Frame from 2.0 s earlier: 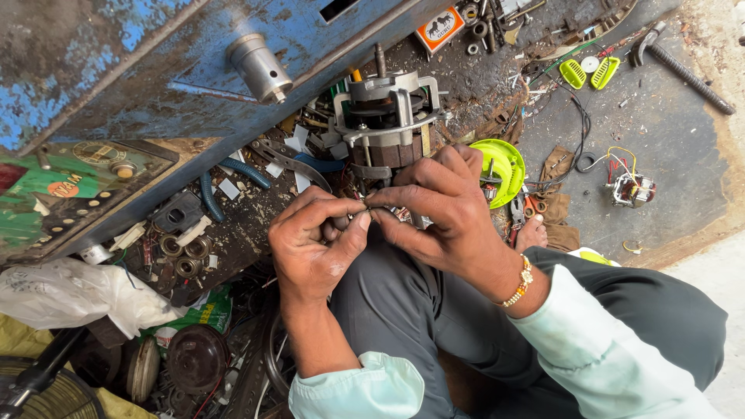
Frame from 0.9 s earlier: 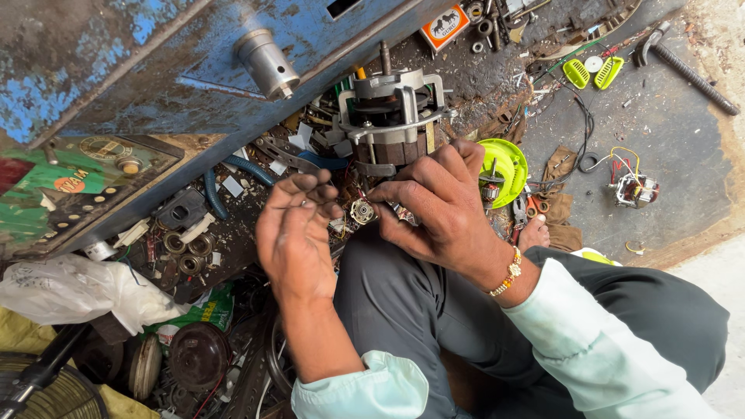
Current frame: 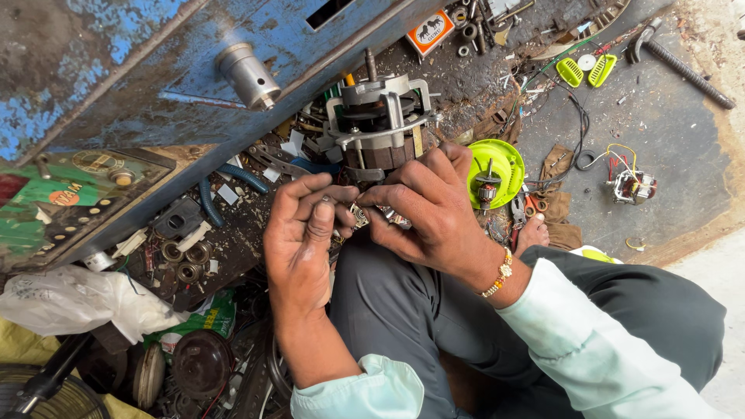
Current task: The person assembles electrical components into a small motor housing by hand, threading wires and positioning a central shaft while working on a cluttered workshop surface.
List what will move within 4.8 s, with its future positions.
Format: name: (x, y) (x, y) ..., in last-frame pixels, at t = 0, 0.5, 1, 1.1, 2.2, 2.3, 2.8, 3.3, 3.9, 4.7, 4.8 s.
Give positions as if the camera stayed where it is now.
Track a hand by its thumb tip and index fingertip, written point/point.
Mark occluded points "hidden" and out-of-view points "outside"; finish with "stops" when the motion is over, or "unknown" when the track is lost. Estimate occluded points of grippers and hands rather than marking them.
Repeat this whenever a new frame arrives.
left hand: (327, 205)/(328, 186) (343, 213)/(340, 198) (350, 212)/(348, 201) (350, 212)/(346, 201) (351, 210)/(335, 211) (353, 211)/(332, 213) (350, 213)/(326, 224) (352, 210)/(328, 229) (352, 209)/(330, 220) (349, 213)/(331, 213) (349, 214)/(331, 204)

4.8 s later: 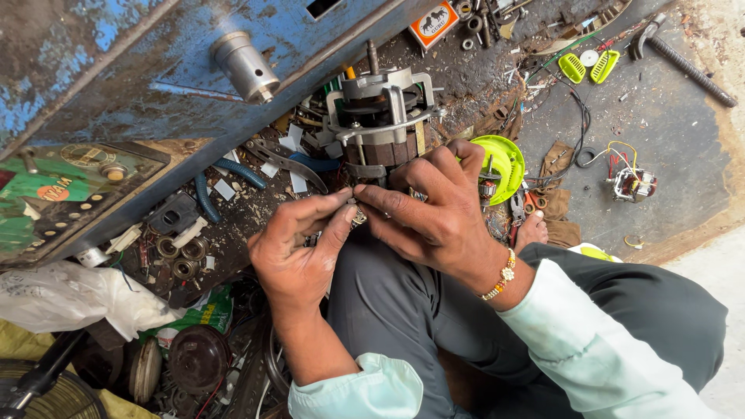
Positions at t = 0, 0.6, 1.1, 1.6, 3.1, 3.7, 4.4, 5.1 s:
left hand: (350, 210)/(332, 200) (351, 206)/(342, 191) (352, 208)/(335, 192) (352, 208)/(339, 193) (348, 204)/(328, 193) (344, 208)/(324, 192) (354, 210)/(325, 197) (361, 212)/(349, 192)
right hand: (368, 216)/(361, 190) (367, 215)/(364, 190) (366, 212)/(366, 189) (366, 213)/(366, 188) (366, 214)/(364, 189) (367, 213)/(365, 188) (365, 213)/(365, 186) (403, 207)/(396, 176)

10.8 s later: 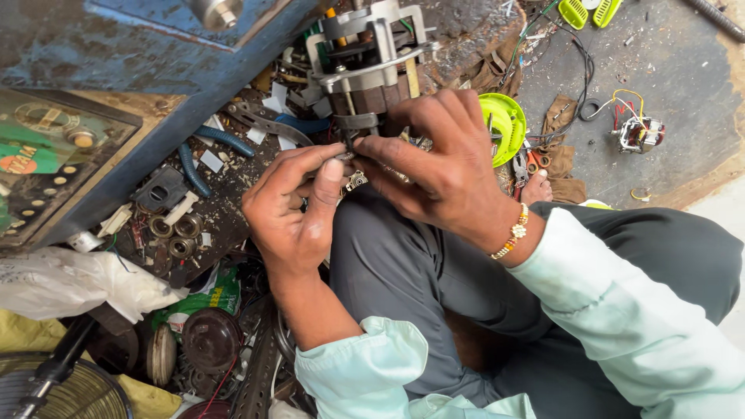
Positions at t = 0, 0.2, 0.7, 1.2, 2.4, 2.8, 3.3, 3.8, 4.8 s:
thin motor lead wire with small metal terminal: (346, 156) (351, 152) (358, 151) (354, 148) (357, 145) (356, 145) (356, 145) (360, 150) (354, 144)
left hand: (335, 161)/(335, 143) (342, 158)/(338, 139) (351, 163)/(345, 143) (350, 158)/(334, 143) (348, 160)/(338, 143) (339, 156)/(335, 141) (349, 158)/(339, 139) (357, 159)/(347, 137) (334, 156)/(332, 143)
right hand: (364, 167)/(360, 143) (370, 168)/(364, 142) (369, 165)/(379, 137) (369, 164)/(379, 133) (374, 162)/(379, 134) (373, 166)/(378, 135) (377, 168)/(372, 139) (381, 168)/(374, 141) (382, 164)/(381, 141)

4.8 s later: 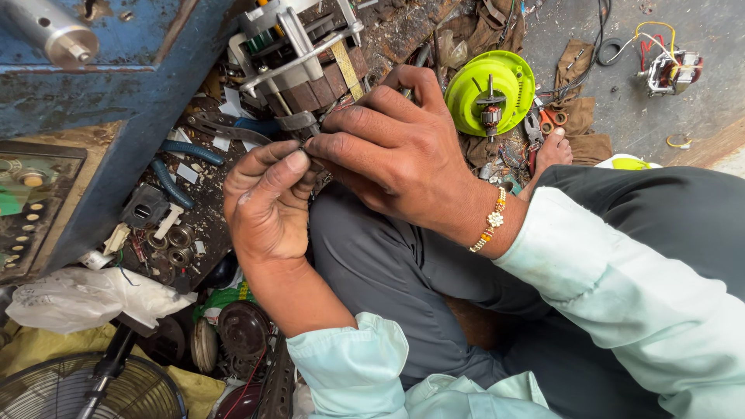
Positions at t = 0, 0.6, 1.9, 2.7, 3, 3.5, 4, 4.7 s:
thin motor lead wire with small metal terminal: (304, 148) (302, 157) (315, 160) (308, 157) (307, 157) (314, 158) (321, 153) (321, 151)
left hand: (293, 161)/(289, 148) (316, 173)/(294, 155) (316, 175)/(309, 152) (302, 170)/(293, 154) (303, 166)/(288, 149) (307, 180)/(301, 158) (314, 174)/(305, 149) (319, 157)/(286, 147)
right hand: (331, 166)/(320, 145) (318, 171)/(311, 147) (329, 161)/(325, 146) (336, 162)/(330, 149) (332, 163)/(332, 151) (343, 163)/(341, 147) (347, 164)/(344, 143) (347, 159)/(349, 142)

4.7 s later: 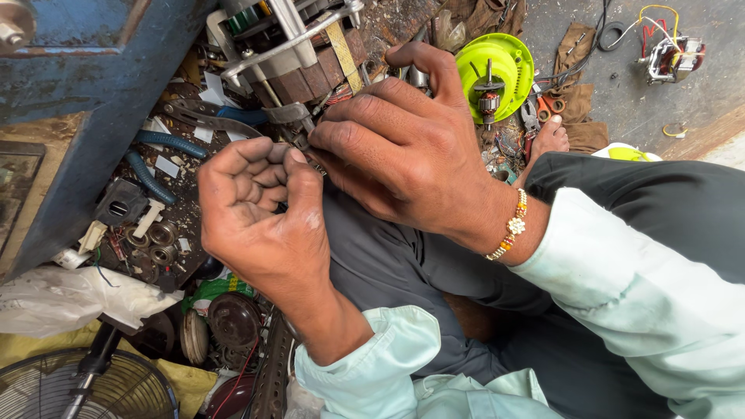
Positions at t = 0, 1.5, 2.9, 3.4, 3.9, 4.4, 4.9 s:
left hand: (300, 152)/(262, 141) (286, 151)/(249, 150) (286, 151)/(245, 170) (289, 160)/(239, 173) (290, 157)/(244, 178) (294, 153)/(245, 175) (297, 158)/(253, 175)
right hand: (330, 156)/(331, 137) (336, 156)/(333, 132) (315, 173)/(311, 128) (323, 175)/(316, 134) (325, 169)/(323, 137) (319, 169)/(329, 142) (331, 176)/(314, 131)

